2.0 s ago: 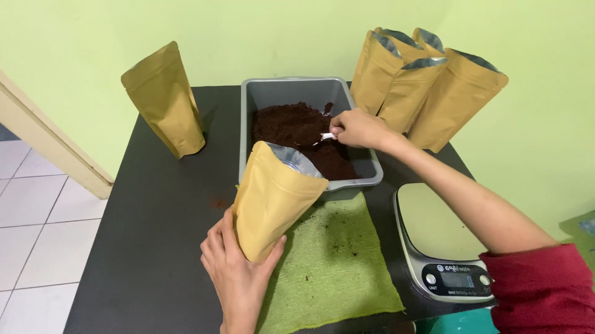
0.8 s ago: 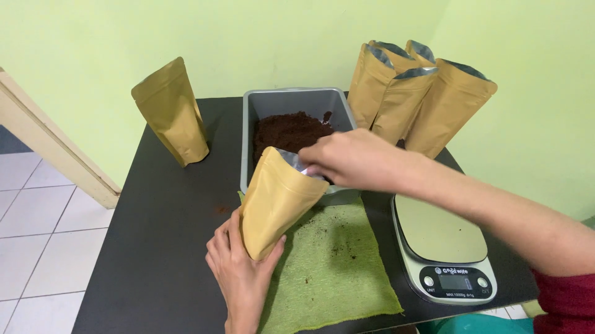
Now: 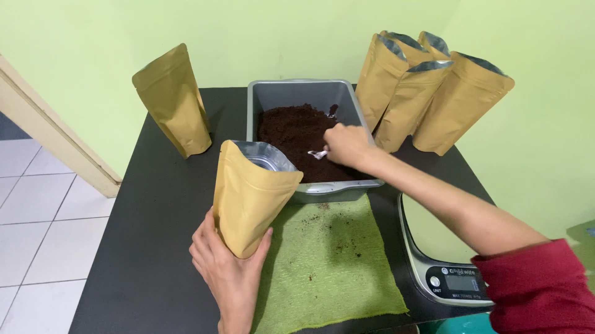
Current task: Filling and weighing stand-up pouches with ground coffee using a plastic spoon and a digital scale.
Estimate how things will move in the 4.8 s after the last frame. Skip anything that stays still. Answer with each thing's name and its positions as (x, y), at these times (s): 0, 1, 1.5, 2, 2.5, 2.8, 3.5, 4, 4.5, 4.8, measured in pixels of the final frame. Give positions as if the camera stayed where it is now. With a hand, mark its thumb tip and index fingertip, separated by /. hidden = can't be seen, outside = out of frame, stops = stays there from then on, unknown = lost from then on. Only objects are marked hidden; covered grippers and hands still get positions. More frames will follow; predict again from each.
kraft stand-up pouch: (249, 199) (273, 200) (273, 201) (242, 203) (237, 238) (241, 228) (260, 207) (265, 205) (265, 209) (253, 208)
white plastic spoon: (323, 153) (357, 125) (318, 161) (330, 113) (317, 127) (307, 144) (350, 131) (351, 141) (321, 147) (301, 151)
left hand: (270, 232)/(213, 210) (277, 234)/(232, 205) (279, 235)/(232, 206) (271, 233)/(205, 212) (288, 256)/(199, 219) (271, 245)/(202, 225) (270, 233)/(225, 205) (270, 235)/(231, 203) (277, 230)/(230, 205) (271, 233)/(214, 208)
right hand: (332, 147)/(337, 149) (370, 113)/(379, 132) (329, 152)/(330, 160) (343, 114)/(344, 111) (331, 129)/(327, 129) (319, 141)/(315, 147) (360, 123)/(359, 136) (364, 128)/(374, 146) (310, 172)/(303, 175) (327, 150)/(326, 145)

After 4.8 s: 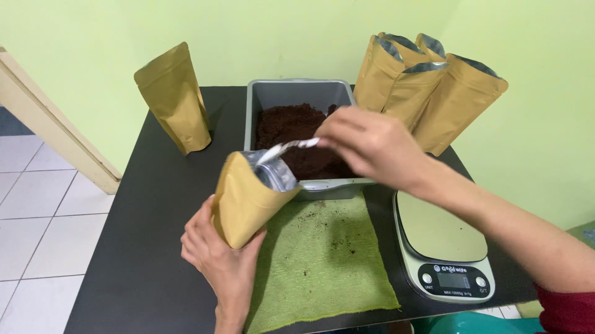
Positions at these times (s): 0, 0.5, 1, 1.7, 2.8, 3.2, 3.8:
kraft stand-up pouch: (249, 201) (272, 261) (283, 279) (292, 283) (311, 286) stops
white plastic spoon: (296, 145) (330, 147) (292, 166) (301, 132) (315, 159) (311, 118) (324, 140)
left hand: (266, 226)/(211, 200) (298, 265)/(265, 228) (248, 259)/(249, 250) (271, 275)/(255, 260) (308, 281)/(280, 251) (306, 280)/(278, 250) (315, 288)/(280, 250)
right hand: (320, 144)/(320, 140) (339, 143)/(346, 144) (298, 159)/(302, 163) (314, 129)/(315, 134) (334, 150)/(327, 154) (330, 120)/(325, 121) (340, 137)/(337, 139)

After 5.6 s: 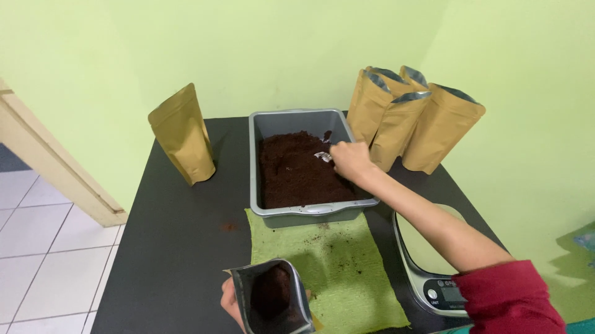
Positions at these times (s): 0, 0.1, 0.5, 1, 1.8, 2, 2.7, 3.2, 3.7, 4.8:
kraft stand-up pouch: hidden hidden (254, 283) (257, 280) (271, 284) (255, 277) (260, 245) (272, 255) (272, 255) (285, 217)
white plastic spoon: (329, 159) (319, 163) (315, 159) (312, 161) (341, 159) (330, 172) (309, 171) (316, 150) (313, 175) (351, 149)
right hand: (340, 164)/(338, 156) (332, 169)/(329, 165) (325, 157)/(332, 158) (330, 154)/(326, 162) (359, 156)/(356, 158) (335, 170)/(346, 172) (316, 170)/(320, 169) (328, 149)/(324, 153) (317, 170)/(320, 177) (358, 140)/(371, 155)

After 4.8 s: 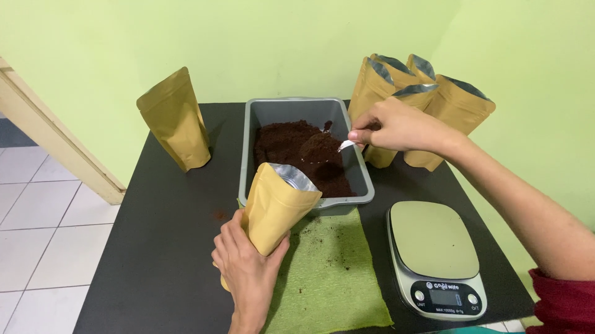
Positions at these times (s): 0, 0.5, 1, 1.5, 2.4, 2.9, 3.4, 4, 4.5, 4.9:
kraft stand-up pouch: (273, 212) (270, 212) (265, 245) (317, 316) (329, 266) (317, 262) (272, 306) (272, 305) (280, 295) (284, 288)
white plastic spoon: (345, 145) (291, 185) (347, 154) (345, 193) (345, 193) (345, 193) (345, 193) (340, 191) (328, 134) (298, 153)
left hand: (287, 234)/(243, 212) (288, 236)/(238, 213) (298, 267)/(237, 232) (339, 312)/(305, 270) (297, 277)/(306, 274) (295, 283)/(279, 247) (326, 303)/(286, 260) (306, 302)/(252, 268) (265, 272)/(261, 265) (260, 275)/(263, 267)
right hand: (352, 136)/(366, 152) (299, 182)/(313, 176) (364, 155)/(364, 155) (353, 249)/(338, 226) (356, 281)/(347, 270) (347, 280)/(346, 259) (321, 309)/(306, 295) (350, 194)/(348, 187) (346, 139)/(339, 134) (315, 151)/(306, 153)

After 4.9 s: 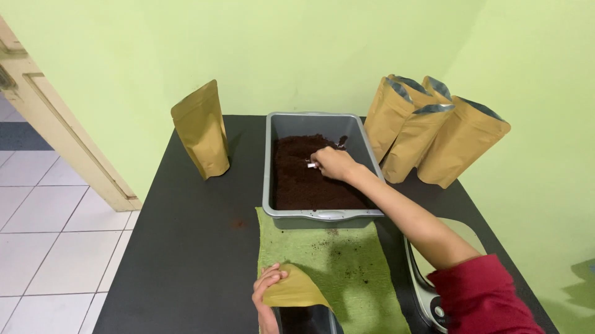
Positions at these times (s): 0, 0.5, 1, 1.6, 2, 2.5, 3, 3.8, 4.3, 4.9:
kraft stand-up pouch: (297, 300) (285, 301) (286, 301) (294, 297) (287, 299) (292, 298) (295, 297) (285, 246) (277, 226) (270, 223)
white plastic spoon: (312, 165) (336, 176) (312, 163) (299, 156) (323, 162) (313, 172) (306, 163) (350, 162) (357, 165) (330, 182)
left hand: (273, 285)/(276, 277) (322, 314)/(268, 276) (304, 301)/(267, 279) (268, 282)/(276, 280) (271, 281)/(272, 276) (270, 282)/(276, 281) (271, 286)/(279, 283) (312, 278)/(259, 240) (293, 254)/(247, 224) (286, 251)/(241, 225)
right hand: (329, 164)/(320, 166) (343, 170)/(353, 172) (324, 153)/(323, 159) (305, 155)/(308, 159) (328, 161)/(341, 163) (315, 167)/(327, 169) (307, 159)/(318, 159) (363, 166)/(369, 167) (377, 165)/(369, 166) (336, 175)/(336, 183)

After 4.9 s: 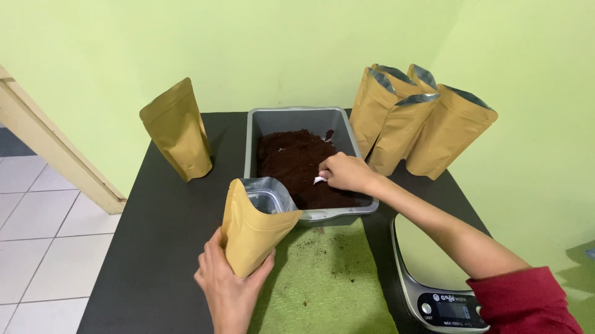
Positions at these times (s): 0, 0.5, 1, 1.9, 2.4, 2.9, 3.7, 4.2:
kraft stand-up pouch: (256, 227) (268, 225) (268, 226) (312, 250) (323, 258) (325, 258) (358, 296) (345, 318)
white plastic spoon: (320, 179) (345, 162) (322, 185) (342, 193) (346, 199) stops
left hand: (273, 255)/(226, 230) (276, 261)/(236, 229) (277, 260)/(238, 228) (352, 284)/(280, 243) unknown
right hand: (326, 172)/(326, 180) (353, 155)/(358, 168) (332, 173)/(338, 185) (346, 187)/(342, 179) (369, 283)/(363, 249) (340, 294)/(342, 267) (367, 298)/(370, 273) outside/(357, 299)

